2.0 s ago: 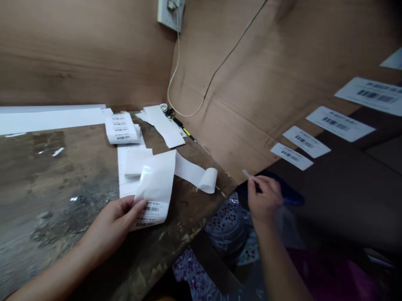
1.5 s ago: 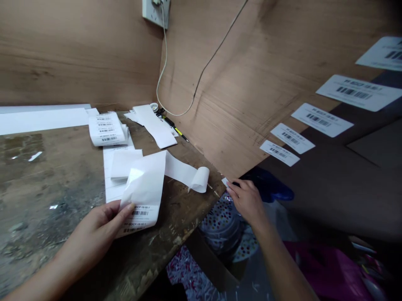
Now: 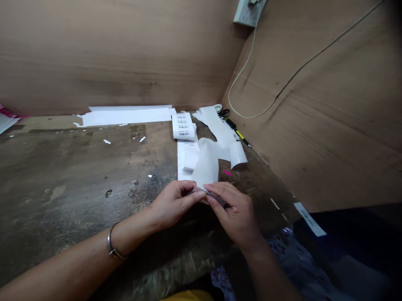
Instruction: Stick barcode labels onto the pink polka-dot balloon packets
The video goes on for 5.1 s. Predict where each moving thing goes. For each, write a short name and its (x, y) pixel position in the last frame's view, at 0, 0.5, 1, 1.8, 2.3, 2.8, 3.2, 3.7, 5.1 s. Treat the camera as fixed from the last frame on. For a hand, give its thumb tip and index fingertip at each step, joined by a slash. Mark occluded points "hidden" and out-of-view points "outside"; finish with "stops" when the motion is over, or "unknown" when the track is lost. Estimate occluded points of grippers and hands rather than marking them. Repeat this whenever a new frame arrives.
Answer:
barcode label strip: (205, 171) (199, 170) (212, 179) (215, 178) (207, 172) (216, 188) (213, 186) (216, 182) (210, 184)
white barcode label: hidden (204, 190) (300, 211) (296, 217) stops
white barcode label: hidden hidden hidden hidden hidden (271, 191) (279, 212) (281, 220) (281, 220)
right hand: (208, 197)/(203, 188) (213, 189)/(208, 189) (305, 215)/(300, 212) (226, 183)/(233, 173) (211, 193)/(207, 188) (283, 192)/(273, 187) (281, 223)/(277, 218) (226, 188)/(234, 176) (271, 235)/(268, 226)

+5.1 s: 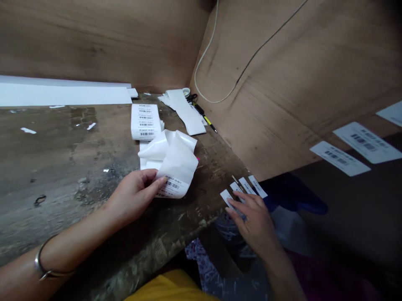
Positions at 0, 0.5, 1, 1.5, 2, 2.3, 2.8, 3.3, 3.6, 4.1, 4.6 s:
barcode label strip: (176, 170) (177, 164) (170, 156) (175, 167) (178, 169) (182, 170) (174, 181) (171, 188) (170, 189) (169, 186) (170, 185)
white barcode label: (229, 201) (226, 217) stops
white barcode label: hidden hidden hidden (239, 178) (230, 209) stops
left hand: (171, 180)/(171, 186) (171, 184)/(173, 183) (170, 183)/(173, 191) (168, 180)/(172, 184) (169, 177)/(170, 183) (176, 179)/(174, 186) (179, 170)/(171, 179) (176, 173)/(170, 183) (175, 169)/(168, 179) (174, 170)/(169, 177) (172, 181)/(169, 179)
right hand: (231, 205)/(229, 199) (195, 167)/(203, 162) (174, 182)/(168, 177) (237, 180)/(238, 174) (237, 211)/(231, 201) (222, 182)/(218, 161) (176, 169)/(186, 178) (177, 175)/(184, 184) (180, 177)/(181, 178) (180, 189)/(180, 188) (183, 184)/(185, 189)

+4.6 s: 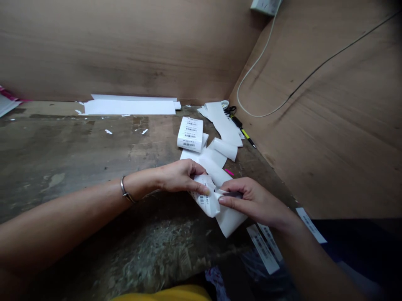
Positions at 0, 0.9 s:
barcode label strip: (206, 197) (196, 185)
left hand: (209, 194)/(205, 190) (203, 183)/(198, 181)
right hand: (219, 199)/(220, 205) (248, 197)/(251, 201)

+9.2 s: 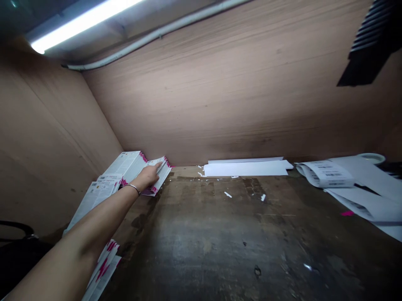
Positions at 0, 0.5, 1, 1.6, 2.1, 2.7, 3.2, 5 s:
stack of pink polka-dot balloon packets: (157, 171) (158, 169) outside outside outside outside outside outside
left hand: (161, 175)/(159, 170) (165, 173)/(162, 169) outside unknown

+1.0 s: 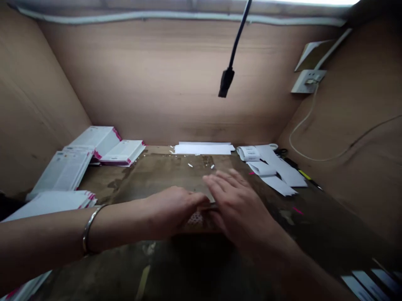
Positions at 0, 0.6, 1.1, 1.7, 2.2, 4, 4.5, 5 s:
stack of pink polka-dot balloon packets: (198, 217) (205, 204) (201, 221) (191, 233) (196, 237) stops
long white paper band: (203, 149) (203, 149) (203, 149) (203, 149) (203, 149) (205, 148) (236, 194) (214, 220)
right hand: (209, 210)/(205, 189) (211, 212)/(202, 211) (201, 232)/(196, 226) (200, 212)/(198, 210) (201, 217)/(202, 218) unknown

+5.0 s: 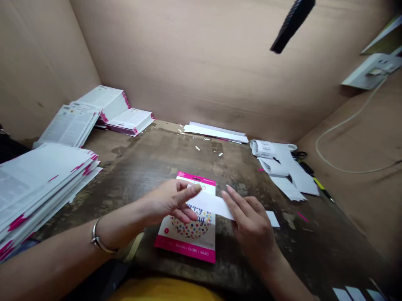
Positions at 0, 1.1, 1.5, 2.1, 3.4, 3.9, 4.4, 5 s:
stack of pink polka-dot balloon packets: (190, 219) (190, 219) (190, 219) (189, 213) (187, 213) (190, 218) (211, 205) (196, 211)
long white paper band: (215, 205) (244, 236) (235, 231) (222, 216) (229, 199) (190, 215) (209, 200) (191, 203)
left hand: (206, 190)/(201, 199) (175, 234)/(182, 225) (172, 232)/(180, 223) (172, 224)/(179, 217) (183, 207)/(176, 188) (181, 211)/(177, 192) (167, 196)/(187, 209) (172, 195)/(173, 196)
right hand: (233, 208)/(222, 192) (192, 198)/(197, 208) (187, 201)/(193, 212) (193, 226)/(189, 212) (200, 226)/(209, 203) (208, 217)/(200, 206) (222, 211)/(220, 197) (209, 210)/(206, 201)

